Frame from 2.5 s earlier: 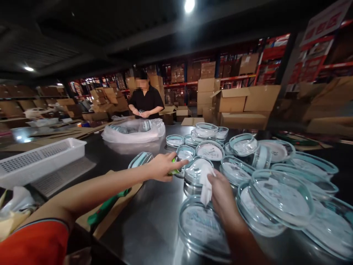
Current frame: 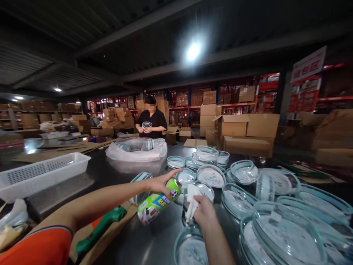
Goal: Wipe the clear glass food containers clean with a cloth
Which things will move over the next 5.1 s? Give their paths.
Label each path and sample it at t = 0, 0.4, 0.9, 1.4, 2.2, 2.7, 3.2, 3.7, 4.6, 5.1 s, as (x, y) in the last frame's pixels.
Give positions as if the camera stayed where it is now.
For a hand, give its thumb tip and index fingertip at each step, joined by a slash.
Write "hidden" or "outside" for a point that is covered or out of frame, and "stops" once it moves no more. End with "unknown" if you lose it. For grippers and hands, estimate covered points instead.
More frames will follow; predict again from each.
green aerosol spray can: (159, 202) (155, 207) (167, 227) (175, 225) (167, 184) (163, 178) stops
white wiping cloth: (192, 202) (204, 196) (254, 229) (252, 243) (244, 241) (246, 242) (212, 251) (210, 242) (199, 237) (199, 235)
clear teal-rimmed container printed 'beauty': (196, 250) (196, 250) (196, 250) (196, 250) (196, 250) (196, 250) (198, 259) (197, 262) (204, 262) (205, 263)
left hand: (172, 198)/(182, 171) (169, 196)/(186, 179) (192, 254)/(208, 238) (201, 263)/(214, 246) (176, 179)/(174, 163) (173, 182)/(162, 161) outside/(180, 215) outside/(186, 228) outside/(185, 230) outside/(184, 231)
right hand: (196, 184)/(192, 185) (208, 180)/(204, 180) (253, 226)/(254, 219) (252, 239)/(249, 233) (245, 252)/(238, 232) (250, 251)/(245, 238) (219, 262)/(209, 248) (211, 262)/(204, 249) (201, 247)/(191, 236) (201, 255)/(195, 245)

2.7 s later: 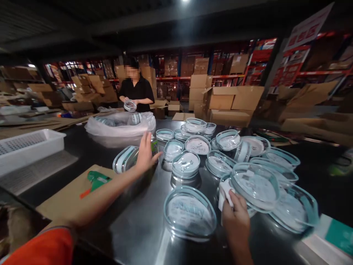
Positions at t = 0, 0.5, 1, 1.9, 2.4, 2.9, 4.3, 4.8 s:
white wiping cloth: (225, 194) (197, 202) (195, 196) (186, 194) (186, 192) (183, 210) (191, 216) (188, 216)
left hand: (162, 153)/(150, 133) (183, 229)/(169, 180) (181, 230)/(175, 189) (184, 232)/(175, 190) (183, 232)/(174, 191) (183, 229)/(172, 192) (180, 232)/(172, 195) (180, 231)/(171, 196)
right hand: (227, 199)/(225, 191) (202, 209)/(194, 201) (196, 210)/(190, 202) (188, 201)/(179, 194) (188, 206)/(183, 199) (186, 213)/(181, 210) (187, 214)/(184, 210) (192, 206)/(189, 207)

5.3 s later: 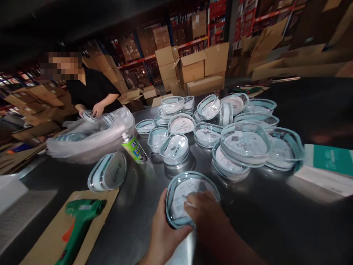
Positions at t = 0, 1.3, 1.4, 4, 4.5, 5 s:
white wiping cloth: (188, 202) hidden hidden hidden hidden (178, 171)
clear teal-rimmed container printed 'beauty': (191, 199) (192, 198) (189, 199) (160, 165) (155, 167) (156, 166)
left hand: (186, 221)/(167, 189) (184, 220)/(168, 189) (183, 218)/(166, 189) (161, 200)/(125, 158) (154, 192)/(121, 162) (159, 192)/(125, 162)
right hand: (186, 199)/(182, 199) (187, 198)/(182, 199) (185, 205)/(181, 206) unknown

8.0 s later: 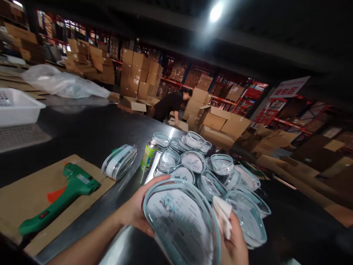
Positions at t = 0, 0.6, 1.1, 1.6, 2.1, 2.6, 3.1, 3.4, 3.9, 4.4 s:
white wiping cloth: (223, 215) (233, 231) (228, 228) (224, 227) (209, 220) (210, 233) (224, 226) (217, 219) (210, 228) (240, 244)
clear teal-rimmed container printed 'beauty': (182, 223) (187, 224) (173, 214) (178, 227) (167, 258) outside (175, 244) (180, 217) (177, 223) (200, 230)
left hand: (153, 238)/(167, 175) (168, 198)/(178, 188) (165, 200)/(170, 184) (162, 228)/(179, 187) (150, 254)/(184, 222) outside/(188, 240) unknown
right hand: (216, 223)/(218, 208) (213, 226)/(218, 222) unknown

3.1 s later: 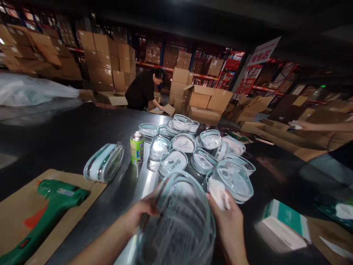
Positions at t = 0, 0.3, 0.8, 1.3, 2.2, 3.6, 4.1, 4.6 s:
white wiping cloth: (218, 194) (211, 191) (204, 201) (232, 207) (242, 213) (232, 226) (229, 236) (234, 244)
clear teal-rimmed container printed 'beauty': (176, 222) (175, 199) (173, 206) (195, 207) (205, 217) (199, 223) (196, 226) (198, 230)
right hand: (205, 194)/(211, 187) (207, 188)/(204, 182) (197, 178)/(192, 181) (224, 181)/(213, 183) (221, 189)/(216, 190) (222, 211)/(221, 196) (226, 225)/(222, 207) (233, 241)/(222, 224)

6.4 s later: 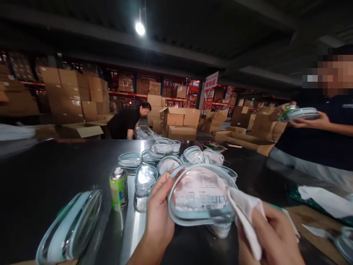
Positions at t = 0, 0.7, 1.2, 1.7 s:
white wiping cloth: (247, 216) (209, 188) (210, 187) (282, 209)
clear teal-rimmed container printed 'beauty': (203, 195) (209, 197) (212, 199) (212, 200)
left hand: (173, 174)/(178, 171) (187, 184)/(185, 182) (187, 185)/(183, 179) (175, 176)/(181, 174)
right hand: (239, 225)/(240, 202) (212, 201)/(204, 185) (216, 198)/(204, 179) (272, 202)/(281, 199)

